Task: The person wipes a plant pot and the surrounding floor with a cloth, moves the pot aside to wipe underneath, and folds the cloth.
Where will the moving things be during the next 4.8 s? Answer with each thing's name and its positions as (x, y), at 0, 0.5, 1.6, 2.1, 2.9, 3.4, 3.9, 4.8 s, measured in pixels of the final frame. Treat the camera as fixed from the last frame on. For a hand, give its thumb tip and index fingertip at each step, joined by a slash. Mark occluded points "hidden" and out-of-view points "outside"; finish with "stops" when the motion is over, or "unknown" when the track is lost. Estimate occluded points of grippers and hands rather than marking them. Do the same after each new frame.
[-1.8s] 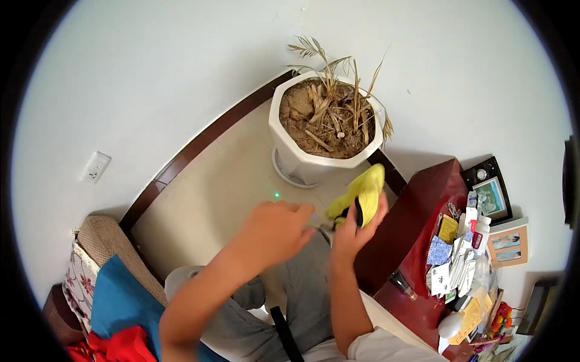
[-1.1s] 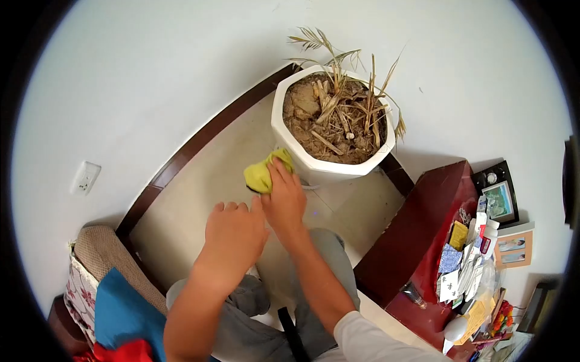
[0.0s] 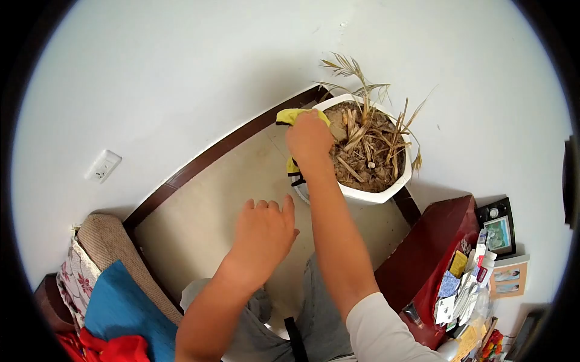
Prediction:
yellow and black cloth: (299, 122) (377, 215) (386, 200) (319, 226) (296, 127) (296, 182) (309, 178) (363, 233)
left hand: (291, 234)/(285, 200) (302, 237)/(299, 205) (335, 252)/(327, 223) (328, 226)/(326, 232) (297, 133)/(300, 125) (298, 178)/(300, 180) (321, 193)/(312, 175) (346, 260)/(354, 248)
right hand: (297, 129)/(306, 119) (368, 224)/(390, 198) (382, 202)/(405, 190) (305, 242)/(319, 222) (332, 222)/(330, 217) (330, 227)/(327, 223) (335, 233)/(332, 229) (378, 237)/(368, 230)

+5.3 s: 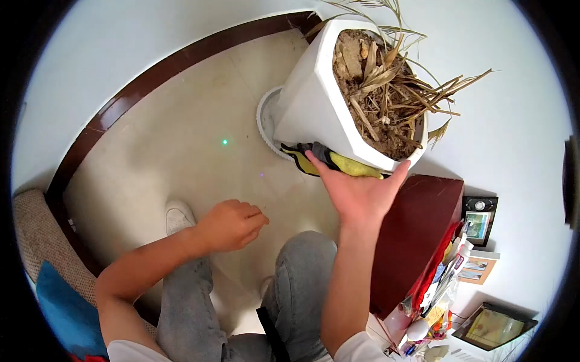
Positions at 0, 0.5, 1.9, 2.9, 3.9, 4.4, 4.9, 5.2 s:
yellow and black cloth: (340, 163) (388, 185) hidden (348, 179) (318, 224) (364, 224) (329, 142) (357, 198)
white pot with dried plant: (362, 98) (362, 98) (371, 96) (349, 78) (360, 81) stops
left hand: (257, 228)/(262, 224) (244, 225)/(251, 220) (362, 116)/(312, 60) (297, 6)/outside (319, 98)/(286, 38) (405, 142)/(410, 86) (373, 60)/(393, 22) (381, 79)/(408, 52)
right hand: (406, 159)/(366, 129) (425, 198)/(409, 166) (425, 147)/(413, 128) (374, 174)/(360, 159) (336, 211)/(325, 203) (363, 227)/(368, 215) (327, 188)/(348, 139) (361, 212)/(373, 193)

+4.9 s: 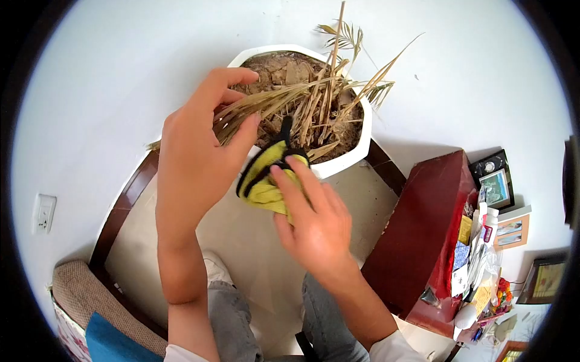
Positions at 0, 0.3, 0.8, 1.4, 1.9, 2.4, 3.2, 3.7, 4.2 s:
yellow and black cloth: (270, 179) (340, 211) (354, 231) (342, 234) (343, 217) (309, 184) (292, 188) (288, 183) (310, 203)
white pot with dried plant: (297, 112) (297, 112) (297, 112) (298, 115) (294, 115) (274, 119) (281, 108) (275, 106) (272, 111)
left hand: (251, 115)/(250, 77) (266, 123)/(273, 90) (340, 201)/(361, 183) (361, 163)/(365, 143) (337, 184)/(324, 181) (276, 195)/(266, 170) (275, 200)/(267, 173) (277, 201)/(262, 176) (272, 190)/(263, 179)
right hand: (285, 214)/(280, 172) (347, 223)/(353, 203) (362, 216)/(347, 213) (352, 216)/(338, 213) (353, 213)/(343, 207) (313, 188)/(307, 181) (281, 213)/(281, 188) (290, 205)/(284, 182) (321, 190)/(317, 184)

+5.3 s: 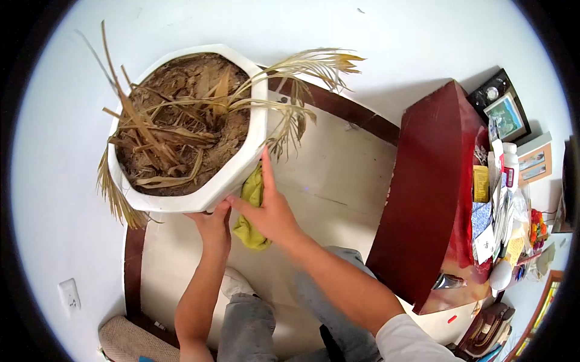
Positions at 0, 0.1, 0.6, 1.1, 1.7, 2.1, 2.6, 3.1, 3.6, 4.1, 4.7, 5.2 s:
yellow and black cloth: (252, 210) (249, 208) (229, 196) (257, 212) (267, 212) (223, 208) (216, 188) (251, 201) (246, 181) (265, 171) (301, 181) (342, 164)
white pot with dried plant: (190, 129) (189, 130) (179, 113) stops
left hand: (223, 198)/(191, 189) (220, 197)/(187, 187) (194, 177)/(167, 171) (186, 176)/(171, 171) (259, 206)/(260, 202) (234, 220)/(216, 212) (241, 194)/(225, 185) (253, 211)/(246, 205) (271, 191)/(250, 179) (276, 192)/(266, 179) (274, 58)/(256, 32) (278, 139)/(256, 142)
right hand: (231, 200)/(269, 151) (227, 197)/(266, 147) (210, 182)/(245, 133) (243, 205)/(252, 177) (264, 194)/(270, 188) (258, 196)/(264, 192) (255, 201)/(258, 193) (261, 196)/(263, 192) (265, 191)/(267, 188) (276, 179)/(282, 177) (303, 174)/(304, 174) (348, 157)/(348, 156)

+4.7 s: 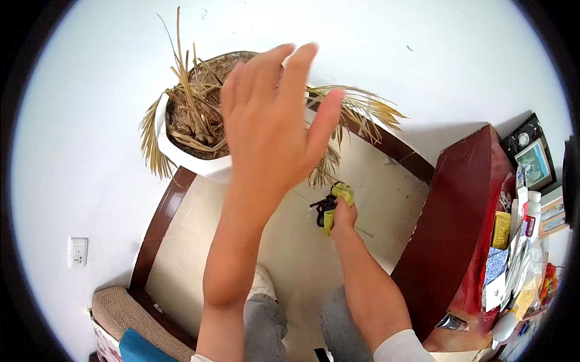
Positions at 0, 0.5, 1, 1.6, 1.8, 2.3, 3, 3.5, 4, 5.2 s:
yellow and black cloth: (333, 205) (375, 195) (392, 162) (324, 122) (304, 161) (364, 181) (310, 120) (322, 124) (362, 175) (361, 185)
larger dark round disc: (325, 128) (325, 128) (325, 128) (325, 128) (325, 128) (325, 128) (325, 128) (350, 157) (376, 190) (334, 160)
left hand: (331, 87)/(317, 61) (322, 158)/(302, 158) (326, 126)/(326, 110) (280, 177)/(270, 181) (273, 177)/(270, 178) (277, 150)/(287, 133) (272, 153)/(284, 132) (272, 155)/(283, 133) (275, 152)/(282, 135) (272, 152)/(278, 135)
right hand: (337, 198)/(338, 199) (381, 189)/(382, 188) (398, 157)/(405, 157) (319, 131)/(329, 119) (296, 178)/(299, 162) (355, 194)/(362, 180) (300, 134)/(306, 118) (315, 137)/(321, 126) (349, 186)/(360, 177) (364, 189)/(370, 184)

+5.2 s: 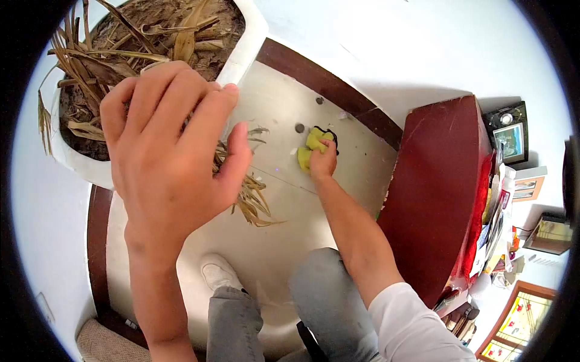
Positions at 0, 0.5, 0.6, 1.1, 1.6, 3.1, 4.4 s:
yellow and black cloth: (316, 146) (381, 184) (379, 167) (319, 130) (316, 81) (322, 121) (237, 183)
left hand: (215, 128)/(227, 97) (210, 130)/(224, 93) (209, 130)/(223, 92) (212, 128)/(227, 92) (220, 129)/(226, 94) (216, 129)/(229, 98) (182, 281)/(172, 273)
right hand: (321, 150)/(326, 143) (364, 178)/(369, 178) (360, 165)/(367, 163) (314, 146)/(318, 136) (323, 94)/(326, 80) (332, 126)/(331, 117) (261, 187)/(258, 177)

